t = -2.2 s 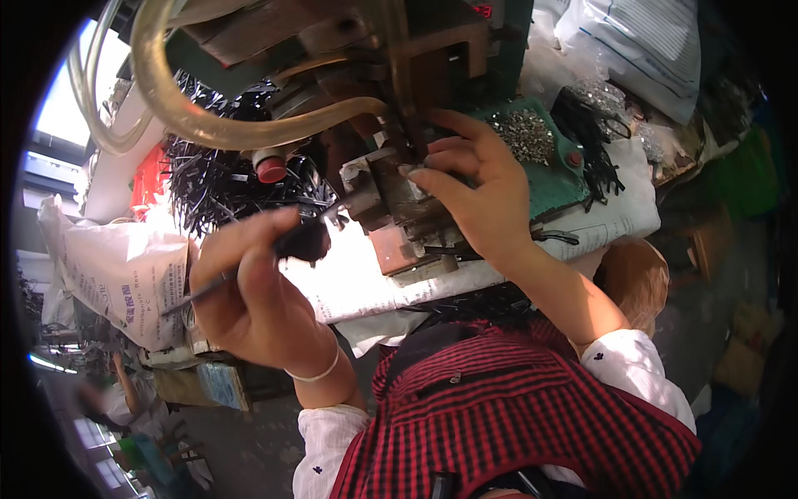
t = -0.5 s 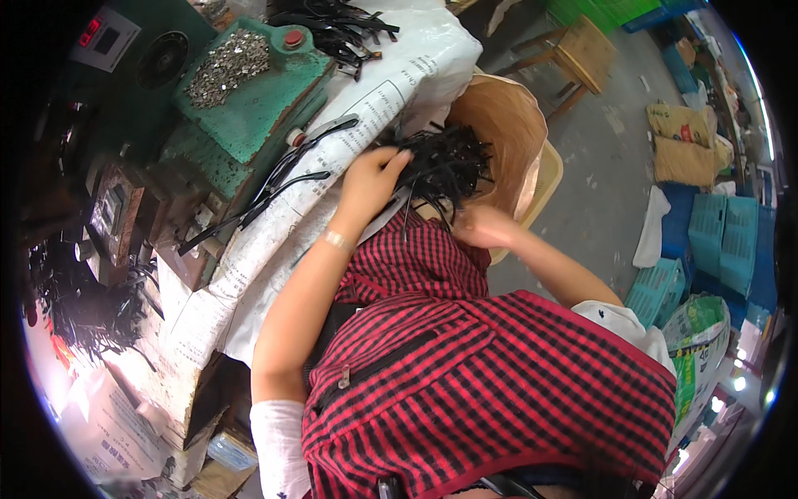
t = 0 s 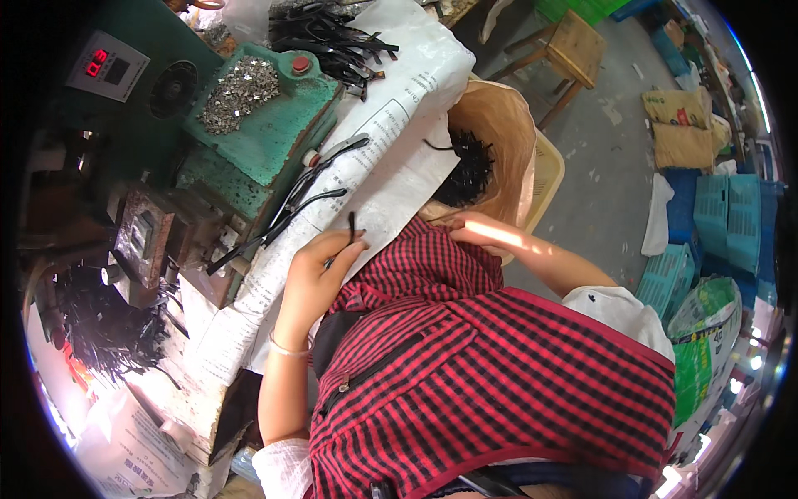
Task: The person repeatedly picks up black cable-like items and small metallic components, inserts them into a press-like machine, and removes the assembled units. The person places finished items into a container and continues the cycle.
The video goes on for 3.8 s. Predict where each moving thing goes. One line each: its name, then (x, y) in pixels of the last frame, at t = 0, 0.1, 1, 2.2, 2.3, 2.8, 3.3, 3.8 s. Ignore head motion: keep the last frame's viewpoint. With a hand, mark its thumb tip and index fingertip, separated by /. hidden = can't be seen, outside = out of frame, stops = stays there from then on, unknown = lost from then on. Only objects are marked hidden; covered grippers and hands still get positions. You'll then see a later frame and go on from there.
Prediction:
black eyeglass temple arm: (352, 230) (323, 241) (272, 281) (188, 269) (189, 264) stops
white woven sheet: (393, 193) (396, 194) (276, 324) stops
left hand: (358, 248)/(361, 247) (335, 257)/(341, 256) (285, 288)/(296, 289) (206, 256)/(186, 261) (204, 249)/(182, 256) (191, 351)/(180, 352) (179, 342)/(185, 346) (170, 326)/(177, 329)
right hand: (449, 231)/(442, 224) (430, 223)/(429, 217) (424, 237)/(419, 230) (272, 84)/(263, 81) (285, 110)/(281, 103) (291, 116)/(294, 109) (280, 102)/(275, 95) (276, 122)/(266, 114)

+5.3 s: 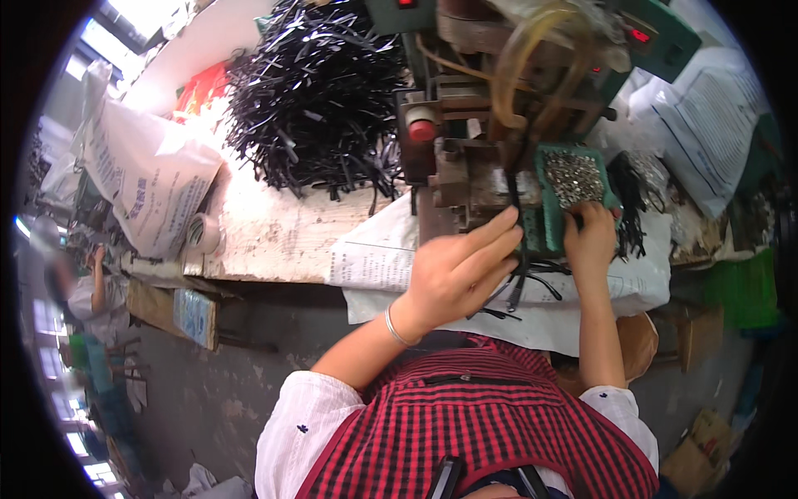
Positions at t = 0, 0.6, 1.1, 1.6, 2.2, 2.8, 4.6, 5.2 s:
black eyeglass temple arm: (521, 240) (538, 330) stops
black eyeglass temple arm: hidden hidden (321, 205) (335, 186) (494, 243) (526, 244) hidden hidden
left hand: (503, 258)/(513, 237) (348, 171)/(336, 177) (313, 186)/(318, 193) (358, 176)/(360, 174) (517, 236)/(523, 235) (403, 257)/(405, 248) (524, 240)/(524, 229) (502, 277)/(513, 267)
right hand: (572, 216)/(575, 212) (557, 187)/(558, 177) (591, 231)/(592, 223) (514, 174)/(539, 145) (600, 189)/(608, 171) (582, 215)/(585, 209) (561, 196)/(573, 142) (566, 210)/(569, 209)

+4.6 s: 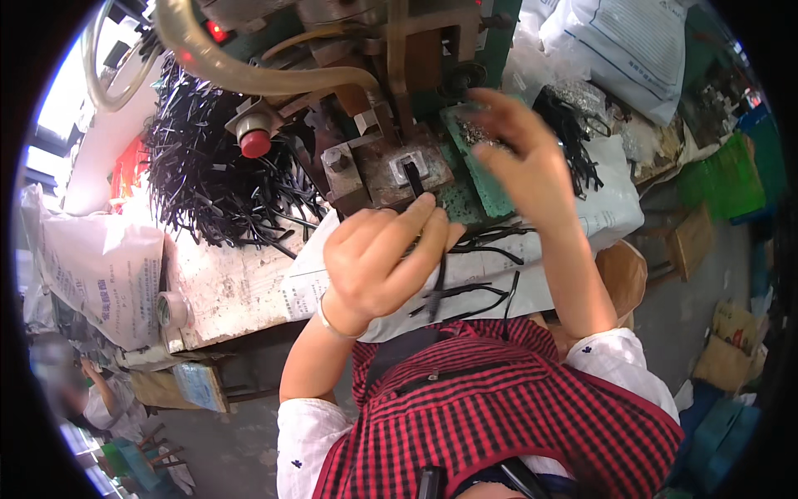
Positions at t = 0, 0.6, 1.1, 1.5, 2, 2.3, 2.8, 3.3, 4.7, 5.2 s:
black eyeglass temple arm: hidden hidden hidden (285, 200) (294, 205) (211, 226) (443, 229) (443, 226) (443, 226) hidden
black eyeglass temple arm: hidden hidden hidden hidden hidden hidden hidden hidden (268, 208) (215, 180)
small bunch of black temple arms: (486, 242) (486, 242) (482, 290) (457, 295) stops
left hand: (444, 224)/(434, 215) (444, 264)/(449, 252) (503, 329)/(492, 299) (286, 217)/(288, 210) (275, 198)/(280, 194) (228, 194)/(238, 170) (432, 221)/(442, 214) (409, 258)/(418, 237) (267, 199)/(267, 193) (184, 190)/(193, 181)
right hand: (476, 160)/(471, 96) (501, 167)/(504, 165) (528, 161)/(526, 153) (519, 154)/(516, 144) (434, 147)/(439, 118) (412, 155)/(428, 107) (513, 165)/(507, 146) (517, 169)/(519, 162) (444, 145)/(444, 127) (411, 175)/(420, 110)

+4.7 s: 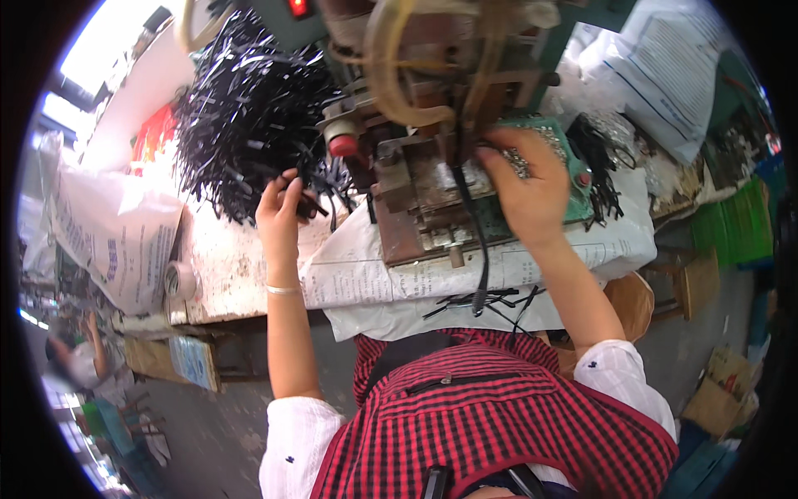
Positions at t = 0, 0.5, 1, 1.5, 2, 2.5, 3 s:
black eyeglass temple arm: (299, 196) (251, 160) (478, 237) (480, 251) (481, 236) stops
black eyeglass temple arm: hidden hidden hidden hidden hidden (329, 200) (308, 216)
left hand: (298, 186)/(299, 181) (216, 165)/(226, 157) (464, 231)/(481, 229) (458, 237)/(470, 224) (404, 332)/(399, 329) (323, 196)/(329, 185) (298, 215)/(295, 210)
right hand: (487, 159)/(489, 142) (458, 183)/(472, 122) (553, 193)/(549, 171) (545, 192)/(547, 184) (545, 180)/(545, 170) (547, 180)/(545, 170) (504, 169)/(499, 151)

